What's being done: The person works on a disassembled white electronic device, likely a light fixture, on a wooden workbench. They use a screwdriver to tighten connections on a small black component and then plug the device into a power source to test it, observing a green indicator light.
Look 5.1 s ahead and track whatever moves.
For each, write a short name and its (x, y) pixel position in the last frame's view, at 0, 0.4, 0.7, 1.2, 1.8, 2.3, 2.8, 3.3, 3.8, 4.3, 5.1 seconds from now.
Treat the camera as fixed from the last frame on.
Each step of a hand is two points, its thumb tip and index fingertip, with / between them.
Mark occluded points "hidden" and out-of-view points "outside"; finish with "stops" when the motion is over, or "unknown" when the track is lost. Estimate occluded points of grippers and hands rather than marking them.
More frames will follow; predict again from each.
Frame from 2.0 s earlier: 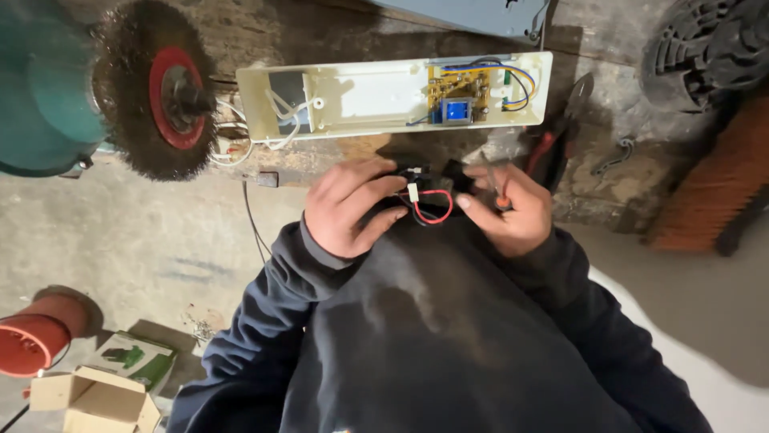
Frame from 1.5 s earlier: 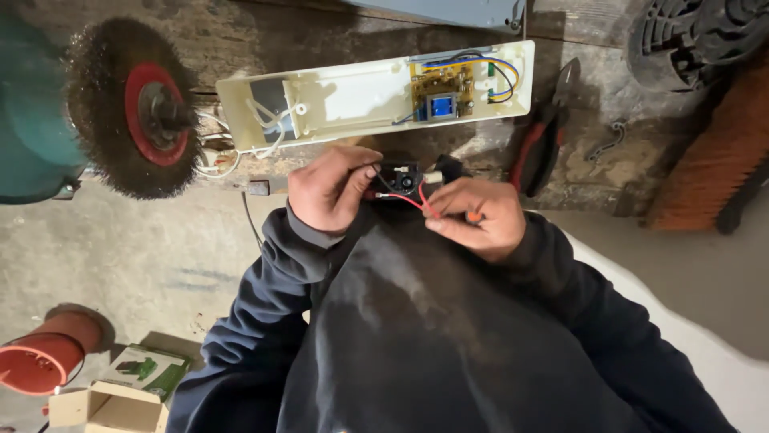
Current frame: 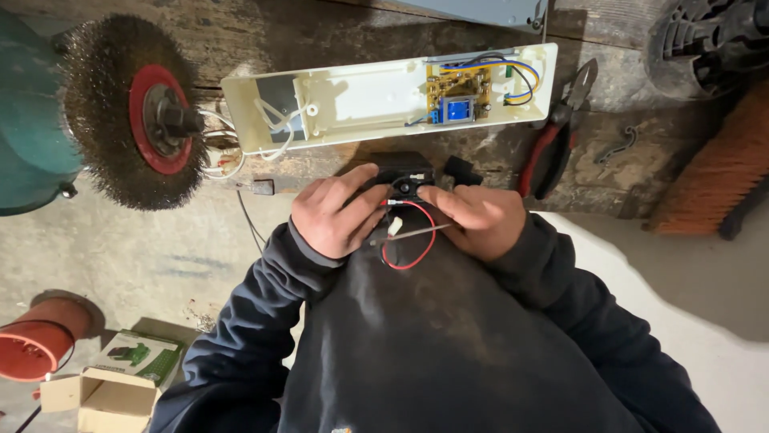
screwdriver with orange and black handle: (442, 226) (443, 228) (463, 239) (439, 242) (432, 229) (432, 227) (434, 229) (458, 234) (481, 210) (481, 189) (477, 179)
left hand: (381, 207)/(383, 188) (382, 208)/(386, 188) (377, 207)/(380, 192) (378, 206)/(385, 185) (384, 205)/(389, 186) (381, 208)/(387, 188) (381, 217)/(404, 189) (371, 217)/(403, 187) (368, 227)/(398, 201) (383, 223)/(400, 197) (383, 210)/(402, 183)
right hand: (438, 217)/(422, 192) (435, 216)/(420, 196) (455, 215)/(449, 199) (444, 230)/(426, 203) (440, 217)/(420, 193) (443, 217)/(418, 192) (441, 215)/(424, 190) (456, 215)/(451, 191) (480, 209)/(473, 178) (465, 199)/(476, 161) (462, 197)/(477, 162)

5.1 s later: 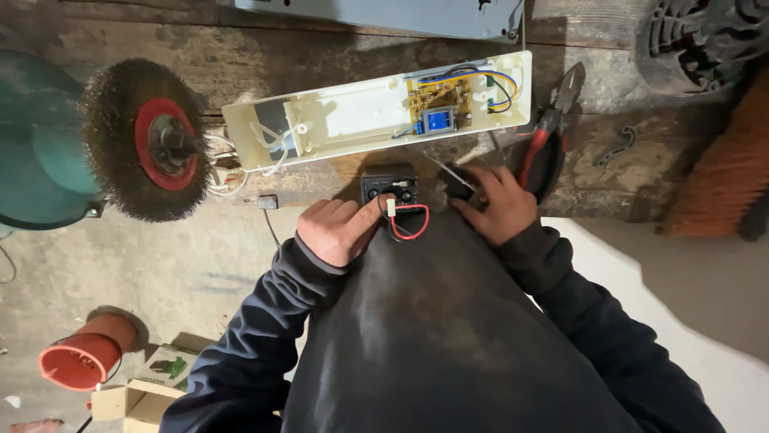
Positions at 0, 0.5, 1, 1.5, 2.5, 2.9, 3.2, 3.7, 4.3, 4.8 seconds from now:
screwdriver with orange and black handle: (469, 185) (475, 183) (476, 184) (466, 195) (444, 209) (438, 215) (430, 222) (437, 233) (427, 229) (424, 231)
flat black plastic battery cover: (459, 183) (464, 182) (448, 199) (413, 200) (388, 198) (383, 199) (380, 203) (379, 204) (381, 204) (374, 202)
left hand: (373, 219)/(388, 193) (371, 218)/(388, 193) (378, 219)/(385, 194) (367, 216)/(362, 194) (365, 207)/(367, 186) (369, 207)/(368, 186) (366, 208)/(366, 190) (360, 197)/(364, 184) (363, 211)/(367, 191) (364, 216)/(365, 186)
right hand: (455, 204)/(467, 169) (461, 196)/(472, 176) (452, 230)/(452, 185) (438, 220)/(441, 203) (416, 216)/(426, 195) (413, 223)/(422, 198) (413, 221)/(416, 201) (413, 222)/(420, 200) (413, 221)/(416, 197) (421, 215)/(413, 195)

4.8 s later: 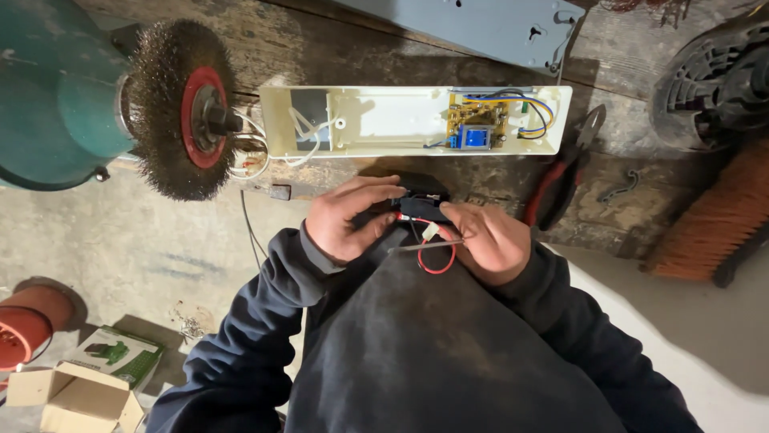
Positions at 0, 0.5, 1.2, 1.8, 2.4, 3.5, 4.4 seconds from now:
screwdriver with orange and black handle: (448, 243) (439, 245) (451, 227) (449, 226) (438, 233) (470, 208) (459, 197)
left hand: (388, 220)/(397, 190) (394, 205)/(391, 193) (394, 205)/(402, 188) (411, 207)/(412, 188) (413, 200)/(422, 187) (397, 206)/(400, 190) (378, 205)/(398, 183)
right hand: (445, 226)/(444, 205) (439, 229)/(435, 216) (441, 228)/(441, 207) (443, 226)/(437, 209) (442, 223)/(428, 206) (438, 227)/(454, 205) (436, 215)/(438, 189)

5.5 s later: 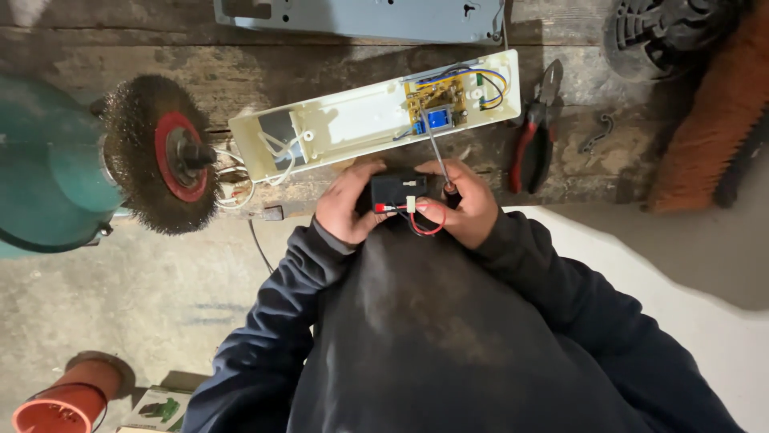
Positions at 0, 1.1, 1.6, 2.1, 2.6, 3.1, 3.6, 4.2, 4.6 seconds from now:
small black battery with red and black leads: (398, 192) (444, 213) (385, 206) (395, 193) (428, 188) (439, 176) stops
screwdriver with orange and black handle: (445, 173) (437, 176) (453, 172) (470, 183) (483, 170) stops
flat black plastic battery cover: (398, 195) hidden (389, 208) (397, 195) (429, 190) (439, 178) stops
left hand: (390, 213)/(379, 165) (430, 213)/(427, 178) (372, 233)/(362, 188) (395, 217)/(376, 176) (414, 207)/(406, 167) (413, 198)/(416, 149) (412, 192)/(415, 145) stops
right hand: (421, 206)/(422, 170) (462, 163)/(424, 202) (449, 206)/(432, 186) (475, 200)/(473, 177) (489, 207)/(503, 182) (497, 117)/(503, 101) (479, 96)/(479, 90) (471, 99)/(469, 96) (476, 96)/(473, 92)

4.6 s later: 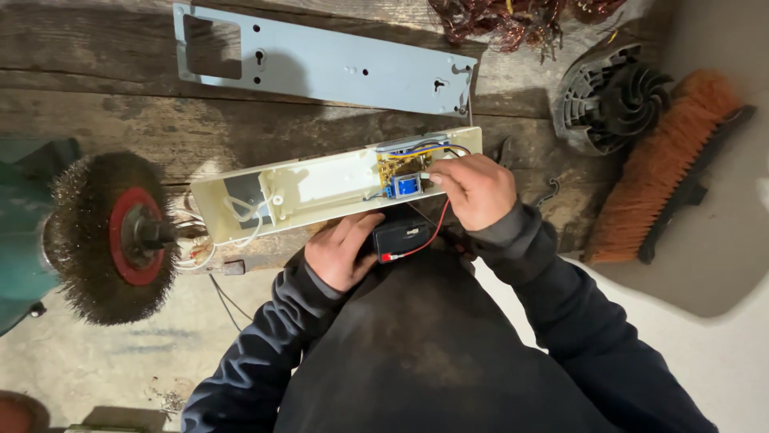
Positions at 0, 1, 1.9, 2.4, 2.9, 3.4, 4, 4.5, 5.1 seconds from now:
left hand: (370, 258)/(378, 216) (425, 234)/(447, 230) (409, 206)/(424, 184) (347, 215)/(336, 162) (330, 218)/(324, 159) (323, 218)/(326, 164) (332, 212)/(323, 164) (324, 222)/(312, 157) (321, 223)/(317, 165)
right hand: (438, 175)/(435, 170) (445, 234)/(444, 220) (437, 188)/(440, 174) (442, 184)/(424, 171) (438, 184)/(419, 172) (438, 183)/(419, 172) (435, 184)/(422, 177) (428, 183)/(424, 180) (431, 183)/(430, 179)

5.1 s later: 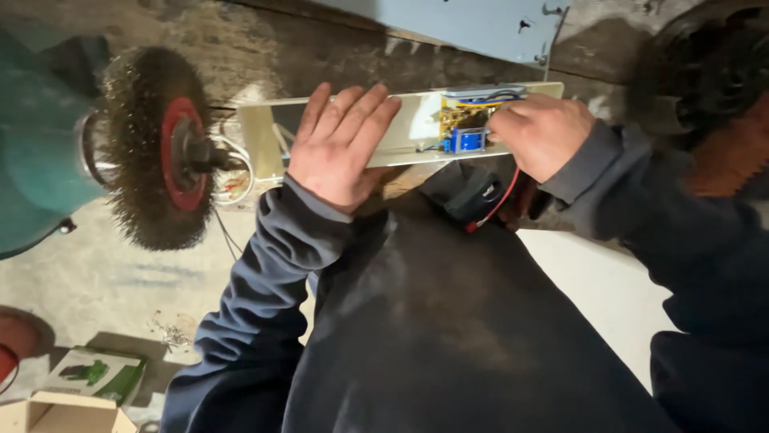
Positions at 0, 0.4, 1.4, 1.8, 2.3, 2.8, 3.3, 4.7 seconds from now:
left hand: (381, 169)/(392, 99) (388, 166)/(394, 100) (387, 170)/(397, 101) (388, 171)/(398, 103) (386, 171)/(395, 108) (383, 172)/(398, 111) stops
right hand: (504, 136)/(503, 132) (505, 139)/(501, 131) (513, 145)/(500, 133) (507, 144)/(507, 141) (510, 139)/(519, 133) (500, 134)/(509, 135) (497, 135)/(508, 138) (487, 169)/(490, 158)

